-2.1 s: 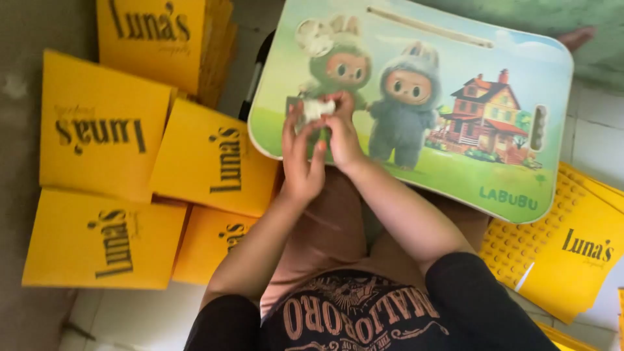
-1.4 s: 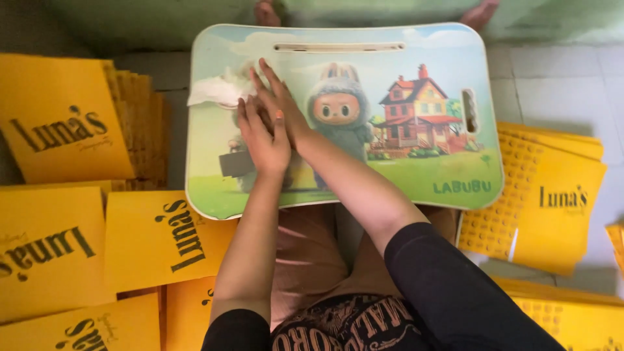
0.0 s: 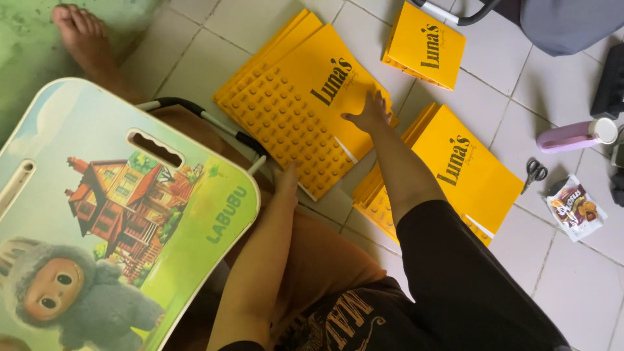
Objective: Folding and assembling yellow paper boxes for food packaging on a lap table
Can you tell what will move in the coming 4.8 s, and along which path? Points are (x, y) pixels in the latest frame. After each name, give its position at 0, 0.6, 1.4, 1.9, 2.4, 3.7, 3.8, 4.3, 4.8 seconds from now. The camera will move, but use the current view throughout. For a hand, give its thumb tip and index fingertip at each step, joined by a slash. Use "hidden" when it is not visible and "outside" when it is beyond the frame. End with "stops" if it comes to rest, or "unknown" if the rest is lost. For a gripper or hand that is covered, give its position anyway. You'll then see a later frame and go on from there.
yellow Luna's paper bag: (312, 112) (314, 114) (317, 116) (317, 115) (317, 116) (282, 110) (229, 120) (73, 297) (78, 293)
left hand: (302, 159)/(276, 167) (306, 165)/(287, 164) (306, 178)/(294, 161) (307, 173)/(293, 163) (303, 171)/(280, 163) (279, 188)/(263, 164) (210, 216)/(191, 202) outside outside
right hand: (342, 115)/(368, 91) (350, 121)/(383, 92) (353, 124)/(388, 96) (356, 120)/(391, 91) (354, 121)/(387, 94) (377, 70)/(382, 68) (346, 64)/(347, 62) (165, 234)/(163, 203) (157, 274)/(130, 254)

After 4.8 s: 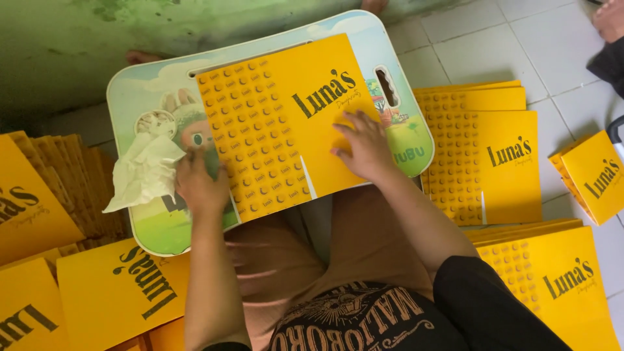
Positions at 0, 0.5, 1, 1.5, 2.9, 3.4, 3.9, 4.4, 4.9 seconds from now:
white tissue: (144, 173) (107, 175) hidden hidden hidden hidden hidden hidden hidden
yellow Luna's paper bag: (291, 125) (291, 129) (294, 146) (283, 75) (293, 107) (297, 111) (296, 101) (289, 84) (297, 98)
left hand: (224, 166)/(202, 149) (187, 116)/(173, 104) (247, 111)/(226, 89) (193, 22)/(169, 23) (285, 167)/(296, 143) (282, 155)/(298, 128) (269, 119)/(282, 96) (244, 126)/(257, 101) (240, 135)/(229, 101)
right hand: (336, 153)/(334, 127) (284, 106)/(280, 81) (270, 120)/(266, 71) (258, 13)/outside (301, 205)/(306, 174) (283, 140)/(285, 134) (267, 139)/(274, 108) (287, 158)/(282, 161) (331, 116)/(338, 88)

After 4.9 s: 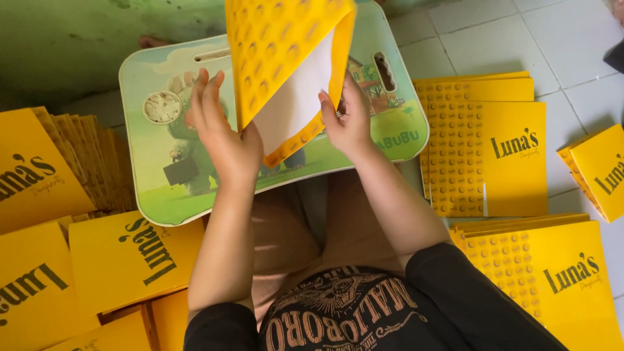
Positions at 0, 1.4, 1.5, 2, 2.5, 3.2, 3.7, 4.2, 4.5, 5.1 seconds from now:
yellow Luna's paper bag: (288, 73) (270, 98) (269, 96) (269, 102) stops
left hand: (233, 107)/(221, 71) (259, 165)/(226, 155) (273, 155)/(234, 143) (291, 149)/(265, 127) (254, 171)/(227, 150) (301, 148)/(266, 122) (303, 147)/(261, 119) (322, 145)/(307, 118) (321, 147)/(308, 120) (316, 147)/(295, 117)
right hand: (323, 95)/(328, 66) (337, 164)/(347, 122) (338, 173)/(347, 125) (293, 206)/(302, 158) (337, 164)/(343, 132) (369, 140)/(359, 126) (367, 139)/(386, 93) (336, 124)/(345, 99) (321, 69)/(328, 45) (310, 129)/(309, 102)

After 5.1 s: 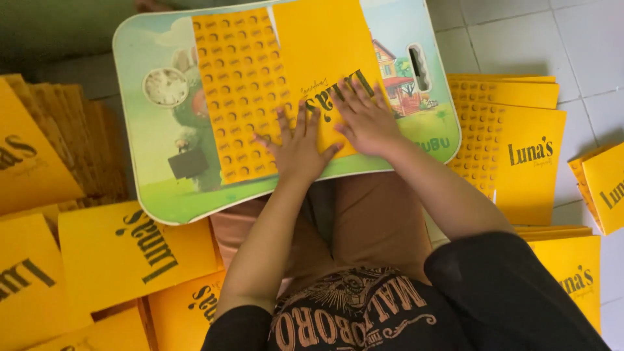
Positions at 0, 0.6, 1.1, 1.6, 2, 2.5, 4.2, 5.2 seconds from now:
yellow Luna's paper bag: (291, 90) (284, 87) (288, 87) (284, 91) (288, 95) (287, 93) (316, 107) (374, 91)
left hand: (338, 145)/(316, 108) (287, 165)/(232, 143) (303, 166)/(232, 145) (295, 168)/(231, 145) (307, 170)/(300, 130) (316, 165)/(303, 130) unknown
right hand: (332, 123)/(332, 92) (259, 150)/(246, 125) (187, 94)/(183, 54) (359, 128)/(364, 92) (355, 130)/(363, 94) (355, 129)/(363, 94) (375, 65)/(414, 58) (397, 21)/(438, 27)

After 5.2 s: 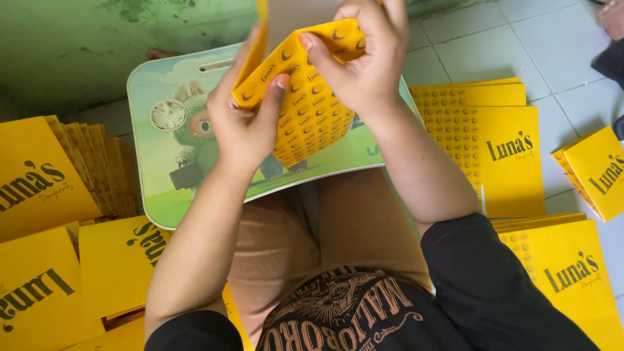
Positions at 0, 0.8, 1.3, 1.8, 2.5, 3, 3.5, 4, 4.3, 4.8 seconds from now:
yellow Luna's paper bag: (307, 83) (306, 86) (309, 80) (309, 78) (311, 66) (302, 52) (307, 88) (300, 98) stops
left hand: (279, 77)/(256, 32) (287, 104)/(281, 97) (279, 92)/(276, 86) (283, 90)/(277, 79) (308, 104)/(307, 89) (330, 115)/(297, 65) (297, 63)/(256, 2) (283, 47)/(278, 41) (281, 50)/(271, 40) (282, 44)/(269, 36)
right hand: (310, 31)/(340, 31) (297, 75)/(349, 8) (318, 74)/(342, 28) (318, 88)/(343, 46) (319, 89)/(335, 73) (312, 118)/(320, 83) (334, 91)/(325, 77) (342, 79)/(340, 39) (346, 27)/(339, 22) (352, 25)/(339, 17)

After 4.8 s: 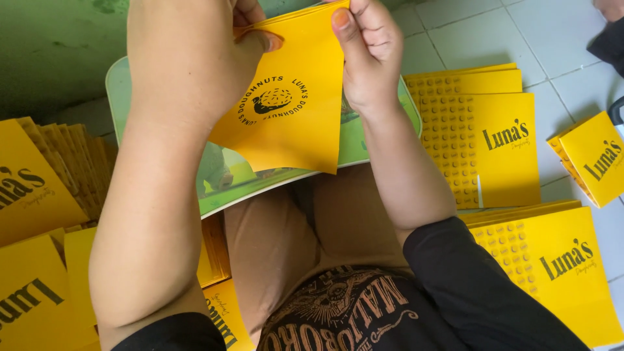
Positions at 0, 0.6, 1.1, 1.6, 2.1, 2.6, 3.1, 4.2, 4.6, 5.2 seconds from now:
yellow Luna's paper bag: (283, 96) (282, 102) (276, 101) (244, 92) (270, 81) (278, 75) (295, 100) (281, 78) (287, 87) (291, 90)
left hand: (266, 38)/(251, 30) (227, 80)/(224, 27) (235, 61)/(233, 49) (207, 37)/(194, 27) (237, 162)/(210, 75) (265, 158)/(238, 99) (265, 183)/(271, 120) (289, 129)/(242, 62) (242, 108)/(199, 56) (230, 95)/(202, 71)
right hand: (340, 15)/(325, 6) (358, 3)/outside (339, 28)/outside (303, 106)/(311, 103) (323, 97)/(332, 100) (318, 97)/(318, 86) (327, 103)/(317, 83) (319, 69)/(327, 57) (324, 74)/(338, 41) (385, 70)/(415, 1)

